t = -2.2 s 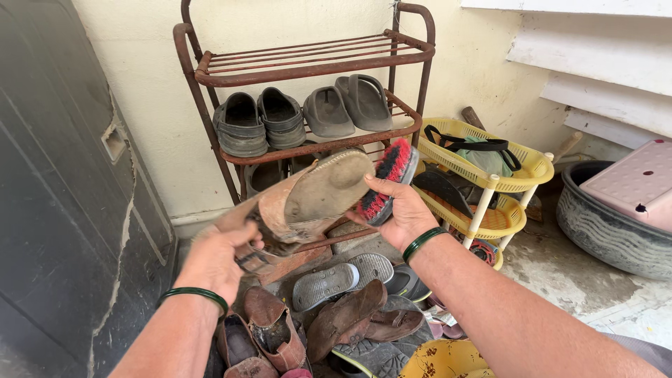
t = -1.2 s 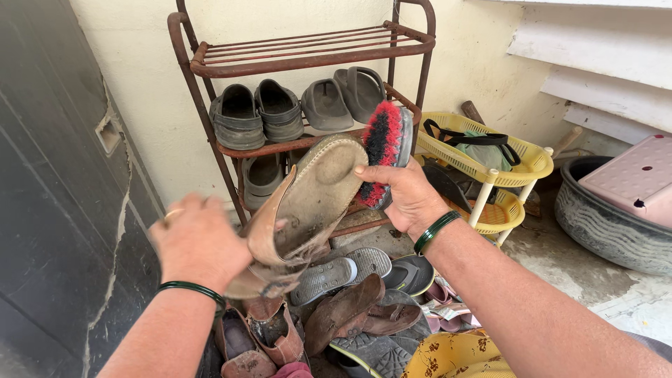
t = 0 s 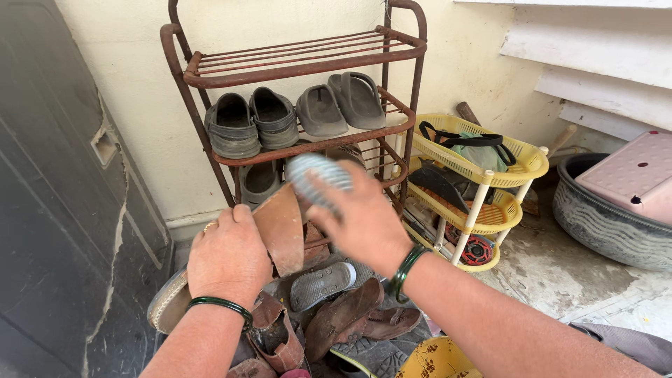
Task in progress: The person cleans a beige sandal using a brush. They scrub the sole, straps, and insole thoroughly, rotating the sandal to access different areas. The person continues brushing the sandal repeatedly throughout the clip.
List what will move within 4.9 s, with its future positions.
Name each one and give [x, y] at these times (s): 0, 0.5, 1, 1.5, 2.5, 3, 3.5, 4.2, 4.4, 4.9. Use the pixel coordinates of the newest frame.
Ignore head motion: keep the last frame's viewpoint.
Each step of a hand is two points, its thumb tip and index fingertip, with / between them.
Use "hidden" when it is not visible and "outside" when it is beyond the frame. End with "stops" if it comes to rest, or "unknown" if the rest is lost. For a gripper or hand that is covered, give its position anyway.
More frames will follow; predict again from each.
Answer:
beige two-strap sandal: [268, 236] [272, 262] [269, 265] [267, 272] [270, 272] [261, 274] [262, 255] [266, 262] [265, 267] [268, 288]
oval scrub brush with red and black bristles: [320, 181] [338, 181] [350, 184] [322, 194] [340, 198] [314, 212] [341, 193] [337, 207] [337, 207] [287, 214]
left hand: [244, 235]/[241, 224] [251, 230]/[255, 227] [241, 235]/[253, 222] [247, 231]/[252, 223] [246, 237]/[255, 229] [236, 235]/[244, 226] [232, 228]/[243, 209] [242, 228]/[248, 212] [242, 231]/[249, 216] [242, 237]/[240, 243]
right hand: [316, 207]/[319, 171] [338, 215]/[330, 177] [358, 221]/[337, 193] [343, 229]/[319, 202] [338, 229]/[325, 197] [334, 246]/[308, 218] [352, 235]/[328, 204] [358, 245]/[329, 210] [363, 241]/[333, 211] [285, 258]/[268, 204]

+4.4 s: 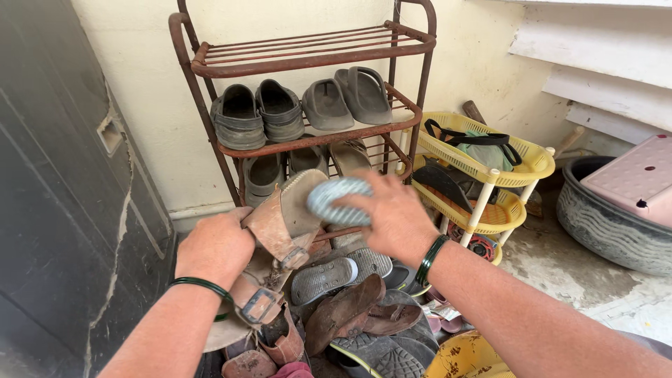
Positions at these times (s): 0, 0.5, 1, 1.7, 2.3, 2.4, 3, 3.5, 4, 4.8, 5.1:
beige two-strap sandal: [269, 260] [271, 281] [266, 272] [262, 244] [272, 245] [274, 244] [271, 272] [270, 271] [260, 272] [262, 263] [267, 272]
oval scrub brush with red and black bristles: [341, 202] [292, 207] [275, 219] [315, 197] [336, 192] [320, 185] [324, 192] [325, 185] [304, 214] [318, 214] [310, 221]
left hand: [247, 224]/[253, 209] [247, 231]/[244, 237] [249, 222]/[243, 230] [232, 222]/[216, 220] [242, 227]/[229, 224] [242, 226]/[230, 224] [247, 240]/[247, 248] [257, 234]/[262, 240] [251, 231]/[260, 237] [234, 227]/[242, 236] [242, 232]/[244, 240]
right hand: [366, 236]/[337, 206] [290, 251]/[274, 196] [288, 263]/[267, 215] [305, 235]/[297, 186] [319, 221]/[318, 181] [314, 227]/[306, 181] [317, 225]/[308, 184] [322, 210]/[323, 169] [313, 245]/[300, 207] [316, 253]/[299, 213] [315, 257]/[297, 219]

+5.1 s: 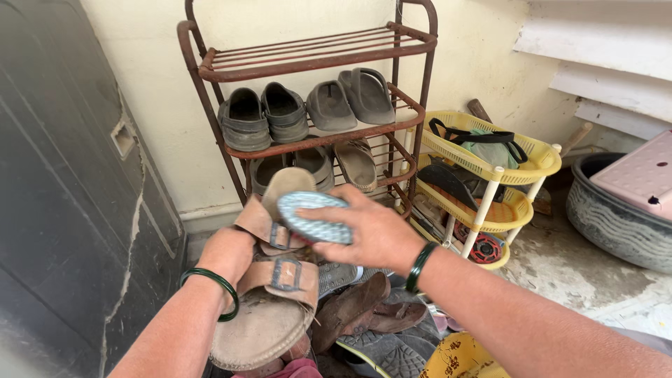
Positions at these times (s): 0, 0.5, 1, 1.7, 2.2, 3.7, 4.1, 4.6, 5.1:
oval scrub brush with red and black bristles: [315, 217] [335, 211] [316, 211] [330, 204] [353, 182] [356, 195] [349, 201] [341, 216] [351, 206]
left hand: [249, 228]/[251, 236] [244, 234]/[247, 242] [244, 231]/[248, 237] [256, 227]/[252, 218] [258, 232]/[265, 217] [250, 236]/[254, 218] stops
right hand: [320, 252]/[302, 215] [332, 243]/[320, 205] [319, 241]/[309, 202] [343, 237]/[317, 202] [362, 222]/[336, 191] [372, 239]/[344, 205] [365, 239]/[342, 208] [365, 248]/[333, 218] [372, 238]/[344, 209]

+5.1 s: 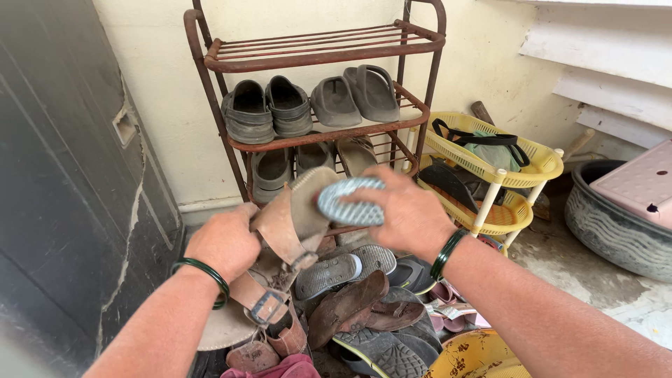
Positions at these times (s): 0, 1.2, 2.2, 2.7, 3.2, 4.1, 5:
beige two-strap sandal: [271, 260] [240, 257] [245, 263] [228, 261] [217, 264] [215, 232] [292, 227]
oval scrub brush with red and black bristles: [352, 201] [310, 207] [327, 186] [308, 216] [335, 187] [343, 188] [209, 204]
left hand: [249, 234]/[254, 213] [239, 231]/[243, 212] [208, 240]/[218, 222] [194, 239]/[202, 221] [184, 230]/[192, 225] [175, 199]/[194, 195] [261, 190]/[264, 175]
right hand: [373, 233]/[345, 204] [342, 236]/[307, 217] [332, 223]/[321, 173] [327, 251]/[303, 209] [340, 200]/[324, 184] [331, 200]/[347, 184] [329, 189]/[309, 190]

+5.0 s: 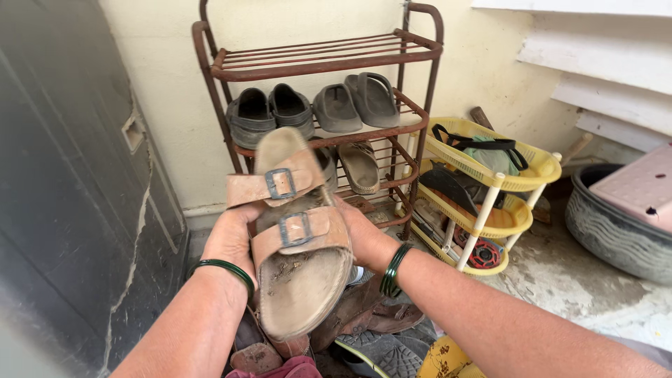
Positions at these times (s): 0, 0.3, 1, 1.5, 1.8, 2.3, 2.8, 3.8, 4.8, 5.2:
beige two-strap sandal: [294, 229] [246, 207] [275, 208] [288, 203] [288, 205] [287, 221] [272, 216] [262, 191] [271, 206] [260, 201]
oval scrub brush with red and black bristles: [214, 205] [175, 209] [206, 210] [226, 200] [226, 205] [219, 220] [200, 217] [187, 188] [204, 206] [192, 214]
left hand: [265, 192]/[268, 179] [222, 189]/[217, 179] [257, 194]/[248, 193] [287, 189]/[262, 192] [287, 196]/[261, 199] [262, 212]/[252, 216] [245, 215]/[237, 212] [239, 189]/[230, 184] [251, 197]/[244, 201] [238, 201]/[232, 203]
right hand: [330, 193]/[311, 194] [342, 202]/[333, 186] [286, 276]/[281, 260] [299, 257]/[285, 223] [299, 260]/[285, 225] [298, 275]/[287, 250] [283, 298]/[293, 263] [287, 310]/[270, 266] [283, 285]/[279, 233] [286, 295]/[277, 260]

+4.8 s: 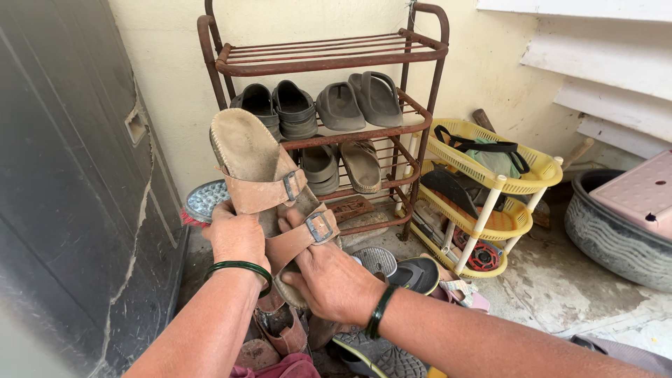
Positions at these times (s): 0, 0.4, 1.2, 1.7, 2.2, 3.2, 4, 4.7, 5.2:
beige two-strap sandal: [273, 203] [263, 198] [222, 195] [253, 182] [275, 197] [260, 173] [286, 221] [315, 305] [291, 293]
oval scrub brush with red and black bristles: [207, 203] [195, 210] [151, 214] [179, 193] [205, 193] [181, 169] [241, 174] [342, 239] [377, 315]
left hand: [254, 194]/[247, 198] [240, 198]/[235, 200] [205, 198]/[200, 198] [231, 205]/[212, 186] [259, 223]/[233, 193] [241, 204]/[210, 169] [248, 223]/[259, 187] [295, 277]/[334, 260] [247, 270]/[297, 257]
right hand: [285, 282]/[282, 230] [289, 292]/[280, 256] [305, 283]/[294, 247] [338, 279]/[299, 228] [340, 317]/[311, 298] [342, 314]/[312, 294] [360, 218]/[354, 208] [343, 240]/[339, 211] [347, 283]/[356, 273]

